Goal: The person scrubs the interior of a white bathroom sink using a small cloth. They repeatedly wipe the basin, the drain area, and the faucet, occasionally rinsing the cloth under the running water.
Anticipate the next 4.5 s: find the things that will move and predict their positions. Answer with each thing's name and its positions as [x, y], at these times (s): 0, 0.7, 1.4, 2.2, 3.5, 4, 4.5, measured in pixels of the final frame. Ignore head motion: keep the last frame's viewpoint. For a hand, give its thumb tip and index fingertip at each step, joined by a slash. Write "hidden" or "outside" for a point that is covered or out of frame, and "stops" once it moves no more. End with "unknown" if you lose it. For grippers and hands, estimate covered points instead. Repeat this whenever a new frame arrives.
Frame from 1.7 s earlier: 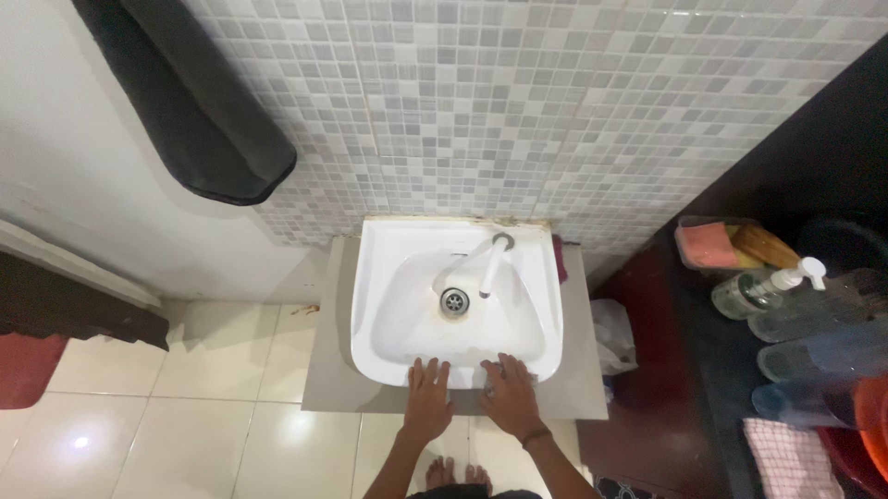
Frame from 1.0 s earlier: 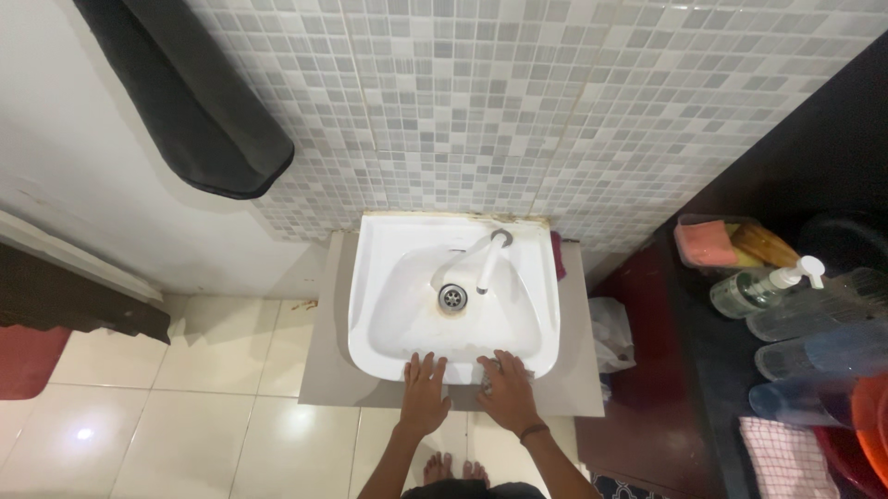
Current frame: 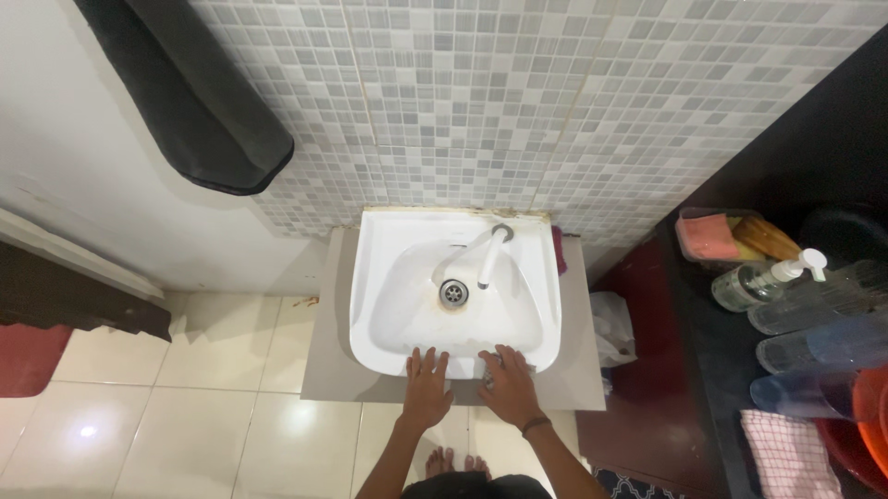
small grey cloth: [487, 381] [490, 375] [511, 356] [549, 317] [538, 312] [523, 258] [528, 255]
left hand: [451, 392]/[443, 353] [450, 392]/[445, 351] [472, 362]/[455, 347] [485, 352]/[464, 347] [474, 352]/[460, 353] [475, 348]/[462, 350] [481, 340]/[468, 344]
right hand: [483, 387]/[483, 354] [491, 387]/[484, 350] [507, 355]/[510, 340] [530, 345]/[532, 325] [533, 336]/[532, 313] [529, 267]/[526, 244] [526, 266]/[525, 245]

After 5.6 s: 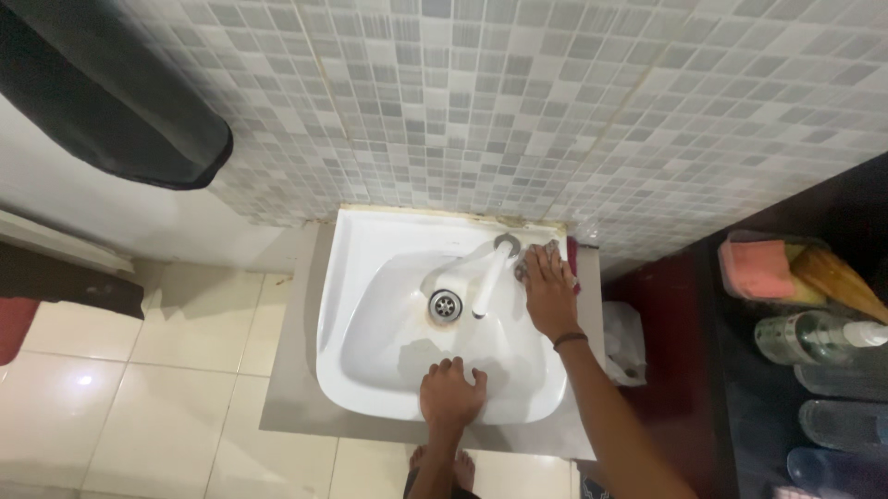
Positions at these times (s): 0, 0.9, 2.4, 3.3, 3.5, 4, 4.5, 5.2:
small grey cloth: [536, 262] [531, 253] [547, 312] [534, 266] [534, 257] [537, 274] [546, 361] [548, 393]
right hand: [527, 279]/[530, 252] [525, 266]/[523, 245] [551, 333]/[544, 305] [535, 287]/[528, 263] [538, 269]/[534, 245] [529, 287]/[531, 270] [538, 366]/[538, 353] [538, 398]/[538, 379]

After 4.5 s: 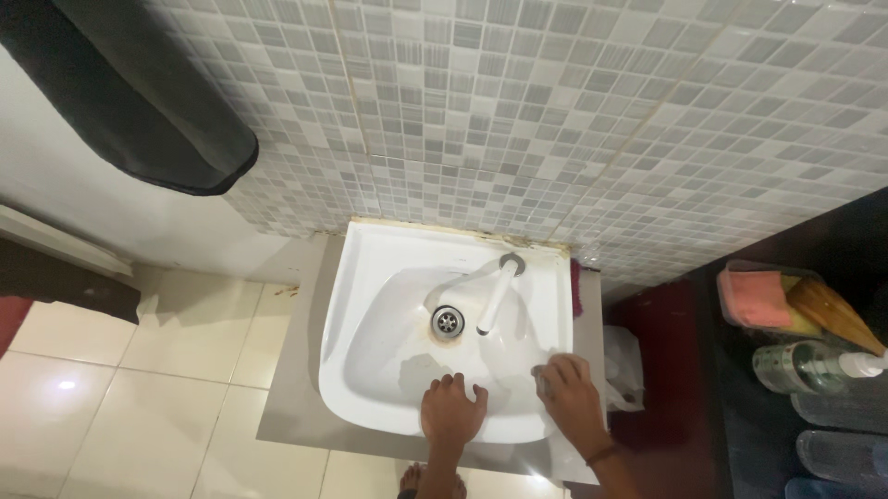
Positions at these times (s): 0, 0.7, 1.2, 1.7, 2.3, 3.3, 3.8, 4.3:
small grey cloth: [547, 380] [547, 412] [561, 417] [564, 426] [552, 460] [465, 451] [498, 448] [465, 451]
left hand: [475, 387]/[462, 392] [475, 387]/[462, 393] [475, 391]/[460, 395] [459, 427]/[455, 412] [437, 448]/[437, 416] [418, 451]/[435, 417] [392, 450]/[401, 414] [385, 461]/[390, 415]
right hand: [538, 384]/[538, 371] [538, 417]/[538, 398] [550, 411]/[557, 398] [558, 424]/[563, 409] [540, 455]/[544, 439] [463, 459]/[464, 439] [489, 449]/[492, 438] [455, 453]/[457, 438]

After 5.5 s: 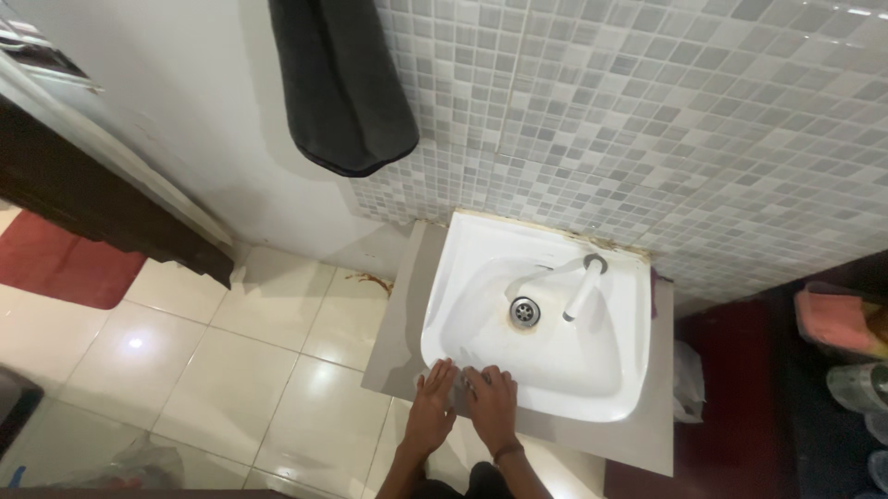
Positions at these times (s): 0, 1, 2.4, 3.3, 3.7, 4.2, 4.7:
small grey cloth: [469, 384] [500, 400] [428, 342] [423, 353] [440, 294] [443, 308] [441, 305]
left hand: [449, 410]/[454, 367] [428, 397]/[419, 367] [406, 385]/[403, 345] [407, 389]/[400, 347] [418, 367]/[407, 320] [436, 342]/[417, 301] [442, 331]/[432, 297]
right hand: [473, 388]/[469, 370] [492, 405]/[488, 387] [428, 354]/[421, 340] [424, 361]/[418, 347] [440, 303]/[437, 288] [441, 317]/[437, 300] [447, 310]/[441, 293]

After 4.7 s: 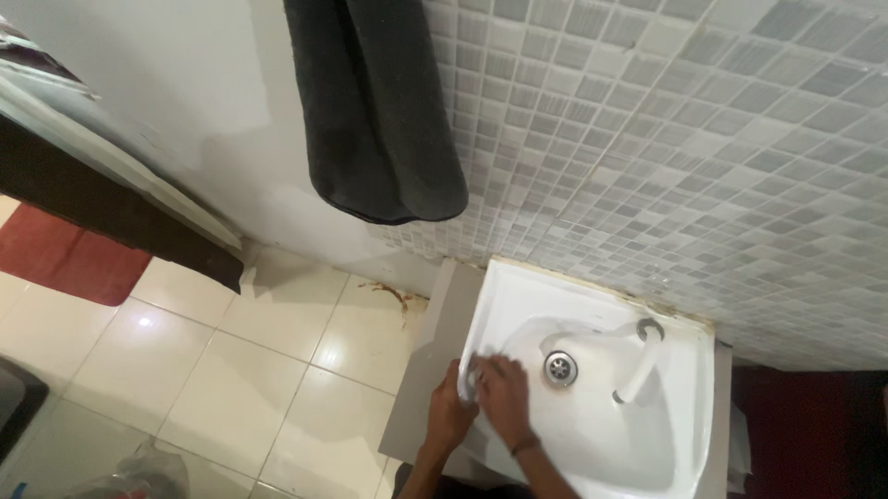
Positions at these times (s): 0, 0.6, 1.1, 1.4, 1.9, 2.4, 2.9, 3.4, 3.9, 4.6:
small grey cloth: [477, 373] [495, 334] [498, 313] [509, 285] [537, 335] [540, 303] [524, 298] [490, 339] [489, 335] [502, 336]
left hand: [476, 400]/[466, 359] [480, 404]/[458, 353] [484, 391]/[459, 346] [483, 392]/[458, 348] [474, 390]/[455, 337] [480, 393]/[464, 336] stops
right hand: [484, 378]/[478, 360] [494, 346]/[489, 329] [495, 317]/[495, 302] [504, 287]/[510, 282] [530, 336]/[535, 339] [538, 309]/[533, 297] [517, 300]/[516, 290] [499, 352]/[483, 343] [495, 345]/[479, 334] [503, 347]/[496, 333]

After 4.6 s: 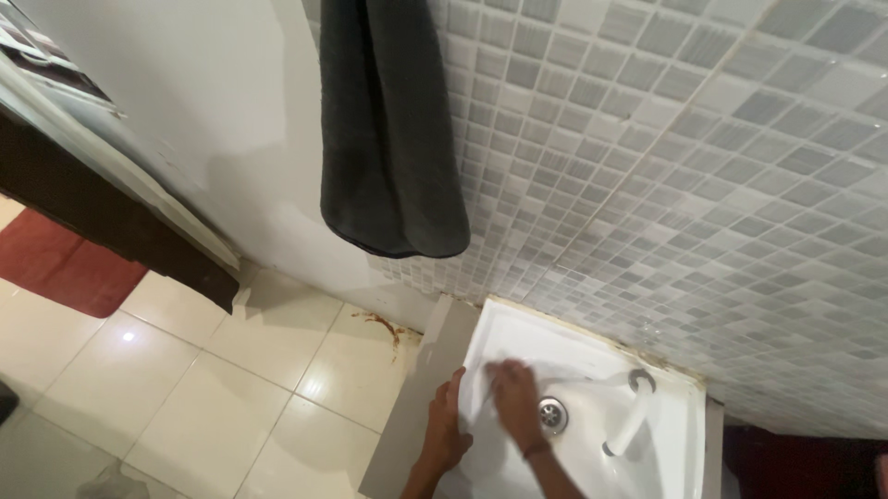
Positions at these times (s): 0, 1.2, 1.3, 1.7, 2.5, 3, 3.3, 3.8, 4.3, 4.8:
small grey cloth: [497, 370] [498, 325] [489, 336] [496, 312] [449, 429] [473, 389] [467, 420] [442, 458] [462, 414] [437, 450]
left hand: [468, 437]/[460, 370] [468, 434]/[464, 368] [468, 434]/[462, 367] [467, 435]/[462, 370] [457, 455]/[450, 391] [455, 482]/[443, 417] [451, 485]/[441, 417] [455, 487]/[437, 412] [445, 490]/[438, 415] [421, 484]/[421, 437]
right hand: [497, 381]/[490, 366] [489, 322]/[495, 312] [484, 336]/[486, 323] [491, 314]/[489, 305] [460, 433]/[444, 418] [468, 393]/[473, 383] [469, 430]/[462, 417] [448, 454]/[444, 439] [457, 418]/[459, 406] [437, 462]/[435, 442]

